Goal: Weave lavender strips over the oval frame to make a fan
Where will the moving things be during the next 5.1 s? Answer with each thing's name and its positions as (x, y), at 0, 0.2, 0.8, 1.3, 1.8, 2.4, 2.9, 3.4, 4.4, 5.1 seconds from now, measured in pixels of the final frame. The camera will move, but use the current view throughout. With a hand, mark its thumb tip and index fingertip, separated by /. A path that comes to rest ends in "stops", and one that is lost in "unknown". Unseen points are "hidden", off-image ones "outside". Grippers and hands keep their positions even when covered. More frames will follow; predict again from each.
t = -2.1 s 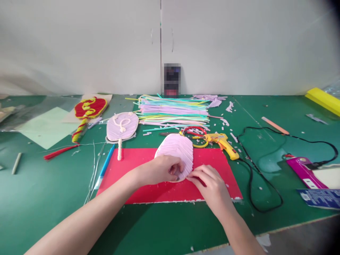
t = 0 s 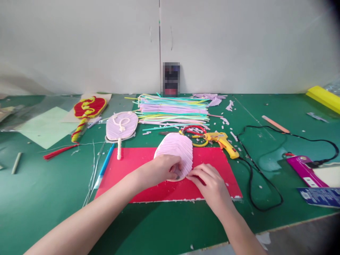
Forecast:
left hand: (174, 176)/(178, 173) (175, 177)/(179, 174) (164, 166)/(169, 165) (164, 174)/(170, 173) (164, 173)/(168, 173) (165, 173)/(169, 173) (170, 175)/(169, 173) (172, 173)/(169, 173) (181, 171)/(179, 172) (180, 157)/(173, 168)
right hand: (191, 176)/(189, 178) (190, 176)/(189, 178) (190, 176)/(190, 178) (190, 176)/(190, 178) (190, 176)/(189, 178) (191, 176)/(190, 178) (190, 176)/(189, 178) (190, 176)/(190, 178) (191, 176)/(189, 178) (205, 158)/(203, 159)

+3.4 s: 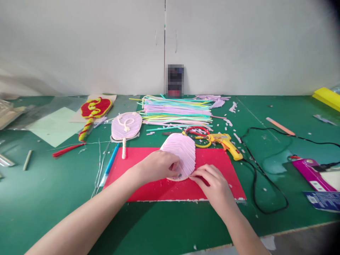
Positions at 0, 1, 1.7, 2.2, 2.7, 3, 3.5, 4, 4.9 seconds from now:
lavender woven oval fan head: (178, 155) (177, 154) (179, 155) (176, 157) (176, 157) (176, 157) (182, 152) (178, 150) (183, 124)
left hand: (175, 173)/(172, 172) (185, 171)/(182, 172) (183, 157)/(177, 168) (156, 143)/(157, 151) (158, 148)/(158, 154) (160, 148)/(157, 156) (168, 144)/(172, 147) (172, 153)/(175, 150) (173, 129)/(173, 121)
right hand: (193, 176)/(193, 178) (194, 176)/(193, 178) (209, 158)/(207, 159) (214, 146)/(210, 149) (213, 156)/(209, 155) (205, 164)/(200, 160) (204, 163)/(199, 160) (216, 165)/(209, 159) (219, 146)/(228, 146)

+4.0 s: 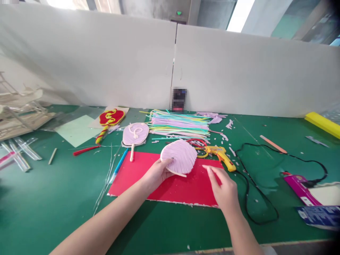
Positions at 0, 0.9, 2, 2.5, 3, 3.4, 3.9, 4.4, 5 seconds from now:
lavender woven oval fan head: (179, 157) (184, 135) (176, 138) stops
yellow hot glue gun: (220, 154) (218, 154) (222, 148) (223, 149) (224, 149) (225, 149) (229, 148) (231, 147) (231, 145)
left hand: (174, 159)/(176, 157) (175, 138)/(176, 132) (176, 142)/(176, 139) (177, 142)/(177, 138) (177, 141)/(178, 136) (176, 142)/(178, 137) stops
right hand: (210, 172)/(205, 167) (216, 157)/(225, 159) (211, 158)/(223, 153) (212, 157)/(220, 157) (213, 156)/(220, 157) (215, 157)/(222, 156) (218, 155)/(224, 157) (219, 154)/(226, 158) (220, 154)/(229, 155)

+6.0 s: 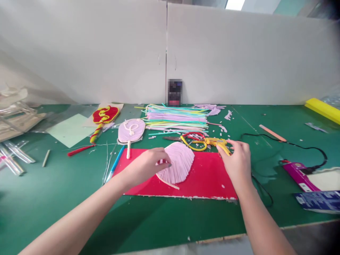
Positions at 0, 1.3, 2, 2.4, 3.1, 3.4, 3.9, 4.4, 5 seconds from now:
left hand: (168, 163)/(169, 166) (172, 176)/(178, 179) (173, 178)/(177, 180) (175, 177)/(178, 180) (174, 179)/(177, 179) (173, 176)/(178, 180) (174, 177)/(178, 179) (166, 168)/(170, 168) (176, 208)/(174, 183)
right hand: (219, 147)/(225, 142) (182, 184)/(184, 188) (183, 184)/(183, 180) (183, 184)/(182, 180) (182, 183)/(182, 181) (182, 184)/(182, 182) (182, 184)/(181, 180) stops

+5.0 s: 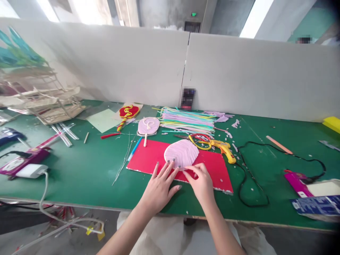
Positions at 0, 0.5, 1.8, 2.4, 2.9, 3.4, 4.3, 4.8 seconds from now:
left hand: (179, 187)/(179, 169) (179, 187)/(180, 170) (174, 181)/(176, 167) (175, 183)/(179, 171) (174, 182)/(180, 172) (171, 179)/(174, 166) (172, 180)/(175, 172) (170, 174)/(175, 166)

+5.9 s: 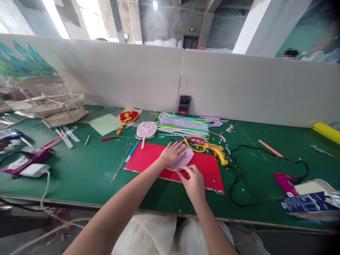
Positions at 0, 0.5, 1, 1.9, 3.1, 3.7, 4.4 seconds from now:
left hand: (184, 154)/(186, 146) (182, 146)/(184, 140) (150, 133)/(148, 125) (176, 171)/(178, 170) (174, 169)/(175, 169) (175, 163)/(175, 166) (162, 145)/(163, 148)
right hand: (179, 172)/(180, 169) (180, 172)/(180, 169) (180, 171)/(180, 169) (180, 172)/(181, 169) (180, 171)/(180, 169) (179, 171)/(179, 169) (204, 175)/(211, 166)

